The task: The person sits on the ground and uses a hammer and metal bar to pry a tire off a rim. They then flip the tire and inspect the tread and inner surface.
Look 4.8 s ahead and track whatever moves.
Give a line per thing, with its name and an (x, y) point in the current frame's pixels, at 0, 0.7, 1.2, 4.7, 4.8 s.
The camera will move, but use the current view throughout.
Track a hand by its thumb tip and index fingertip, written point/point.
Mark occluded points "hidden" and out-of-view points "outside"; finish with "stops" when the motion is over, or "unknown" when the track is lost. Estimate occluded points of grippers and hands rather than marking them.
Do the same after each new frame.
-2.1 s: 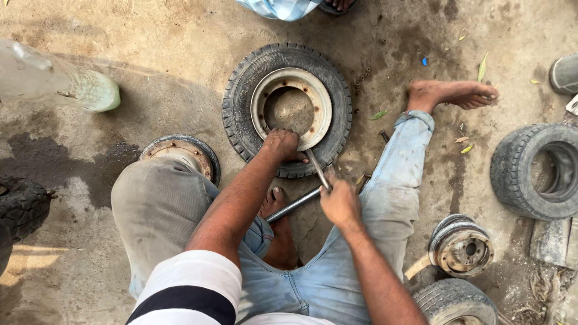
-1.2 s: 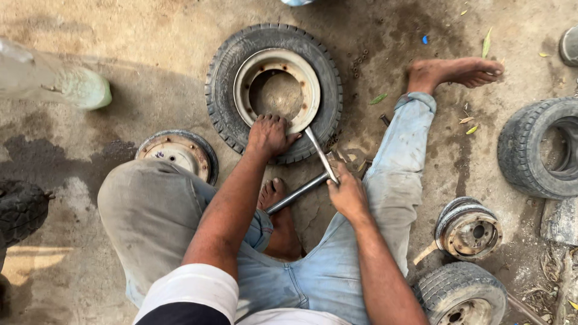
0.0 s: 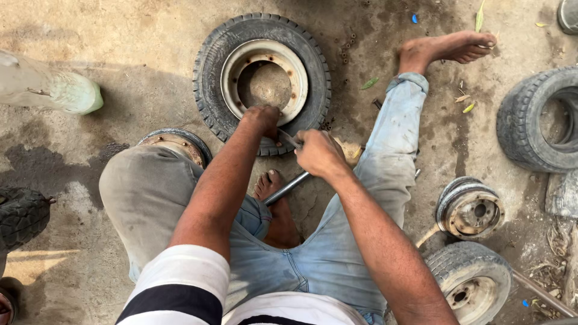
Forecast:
worn black tire: (262, 84) (255, 85) (250, 99) (267, 138) (267, 135)
cream metal rim half: (264, 83) (256, 86) (251, 99) (232, 138) (240, 139)
metal pry bar: (291, 140) (301, 130) (315, 137) (307, 211) (319, 208)
left hand: (279, 146)/(276, 119) (294, 136)/(279, 108) (300, 143)/(278, 119) (229, 108)/(244, 86) (228, 109)/(244, 84)
right hand: (298, 149)/(299, 136) (314, 149)/(311, 134) (324, 154)/(323, 143) (337, 257)/(337, 242) (343, 254)/(345, 234)

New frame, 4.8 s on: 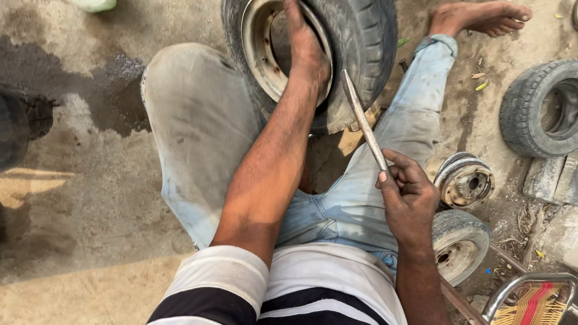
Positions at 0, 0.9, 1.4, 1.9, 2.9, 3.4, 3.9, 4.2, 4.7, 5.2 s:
worn black tire: (316, 50) (320, 30) (320, 23) (304, 16) (286, 19) (310, 4) (343, 20) stops
cream metal rim half: (284, 50) (319, 59) (316, 54) (304, 50) (297, 46) (316, 34) (362, 23) (353, 25) outside (160, 18)
metal pry bar: (366, 125) (386, 74) (404, 105) (381, 90) (365, 93) (352, 116) (353, 117) (354, 111) (355, 106) (462, 90)
left hand: outside (349, 12)/(355, 19) (357, 13)/(351, 18) (345, 0)/outside outside outside (402, 6)/(398, 15) outside outside outside
right hand: (381, 173)/(387, 153) (396, 112)/(400, 92) (416, 137)/(417, 116) (391, 124)/(394, 109) (376, 120)/(376, 112) (358, 136)/(361, 126) (345, 132)/(349, 123) (344, 133)/(347, 130) (349, 130)/(352, 128) (441, 125)/(445, 114)

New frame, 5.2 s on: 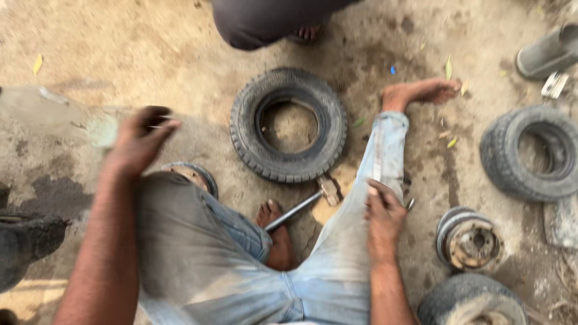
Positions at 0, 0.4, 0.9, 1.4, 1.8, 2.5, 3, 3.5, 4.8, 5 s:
worn black tire: (289, 125) (286, 124) (285, 127) (263, 161) (289, 148) (297, 166) (294, 155) (330, 164) (330, 183) (332, 181)
cream metal rim half: (132, 162) (120, 191) stops
left hand: (183, 127)/(176, 115) (305, 173)/(302, 138) (309, 167)/(304, 118) (255, 140)/(236, 110) (292, 171)/(277, 121) (292, 139)/(274, 130) (284, 135)/(282, 129) (331, 148)/(315, 135) (336, 190)/(330, 159) (324, 209)/(327, 155)
right hand: (371, 192)/(372, 182) (400, 236)/(399, 230) (392, 199)/(392, 196) (288, 191)/(301, 132) (321, 161)/(297, 152) (313, 172)/(282, 160) (305, 165)/(278, 158) (318, 155)/(297, 145) (360, 161)/(341, 146) (362, 158)/(345, 140)

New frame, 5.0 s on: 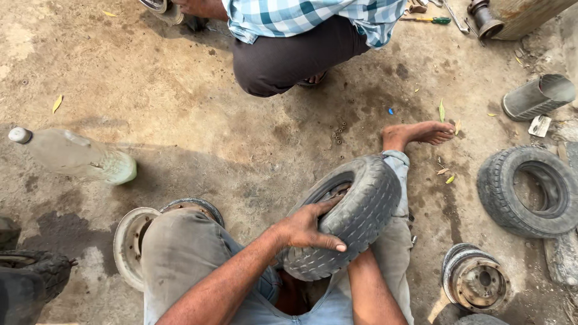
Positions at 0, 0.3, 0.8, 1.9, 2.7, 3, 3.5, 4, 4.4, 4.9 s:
worn black tire: (341, 217) (335, 192) (320, 174) (333, 188) (326, 214) (324, 228) (311, 233) (295, 199) (303, 205) (309, 222)
black rubber inner tube: hidden hidden hidden hidden (305, 256) (316, 274) (338, 291) (552, 321) (441, 275) (441, 275)
left hand: (341, 249)/(340, 193) (347, 226)/(333, 172) (353, 174)/(342, 129) (378, 188)/(383, 148) (382, 220)/(378, 179) (377, 235)/(386, 202) (334, 255)/(335, 211) (305, 208)/(289, 158) (305, 205)/(291, 170) (298, 223)/(290, 203)
right hand: (371, 196)/(353, 177) (356, 190)/(344, 164) (340, 190)/(331, 181) (342, 217)/(322, 213) (351, 227)/(334, 218) (357, 271)/(342, 263) (393, 304)/(384, 296) (507, 313)/(539, 314) (384, 296)/(398, 291) (347, 227)/(319, 220)

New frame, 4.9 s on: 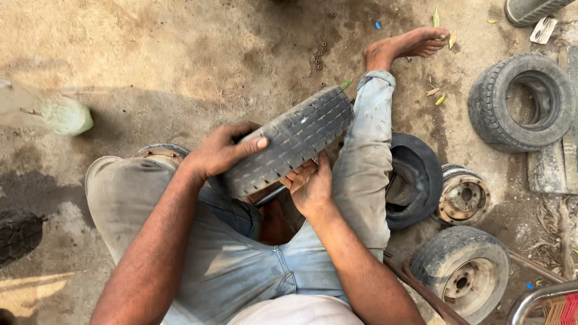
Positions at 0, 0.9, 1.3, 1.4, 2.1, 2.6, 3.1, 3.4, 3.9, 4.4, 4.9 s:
worn black tire: (284, 144) (447, 196) (437, 174) (431, 172) (450, 186) (445, 198) (495, 184) (444, 169) (449, 179) (443, 166) (439, 168)
left hand: (267, 143)/(261, 127) (414, 231)/(415, 167) (398, 184)/(381, 148) (386, 175)/(374, 142) (416, 194)/(404, 157) (420, 198)/(409, 159) (418, 181)/(414, 140) (391, 160)/(380, 135) (388, 180)/(383, 155) (380, 175)/(379, 148) (372, 176)/(372, 150)
right hand: (327, 147)/(297, 144) (487, 185)/(453, 141) (406, 184)/(385, 134) (452, 193)/(412, 132) (453, 198)/(410, 139) (427, 218)/(407, 139) (533, 197)/(483, 149) (404, 187)/(387, 139) (495, 177)/(449, 137) (352, 203)/(348, 164) (393, 188)/(386, 145)

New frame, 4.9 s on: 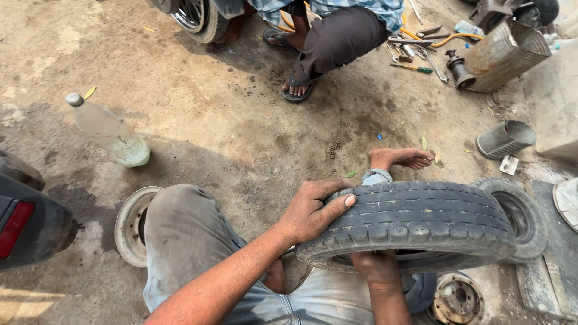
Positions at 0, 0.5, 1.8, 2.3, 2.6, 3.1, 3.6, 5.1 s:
worn black tire: (406, 226) (432, 226) (437, 223) (399, 220) (403, 222) (431, 223) (416, 229) (428, 238)
left hand: (355, 200)/(357, 191) (348, 185)/(353, 186) (374, 190)/(374, 172) (355, 184)/(354, 181) (360, 186)/(359, 183) (401, 223)/(402, 170) (401, 241)/(401, 178) (395, 200)/(390, 194)
right hand: (372, 249)/(370, 217) (508, 278)/(484, 217) (453, 262)/(440, 205) (328, 269)/(329, 229) (345, 231)/(342, 208) (377, 216)/(389, 199) (330, 269)/(336, 233) (327, 258)/(342, 222)

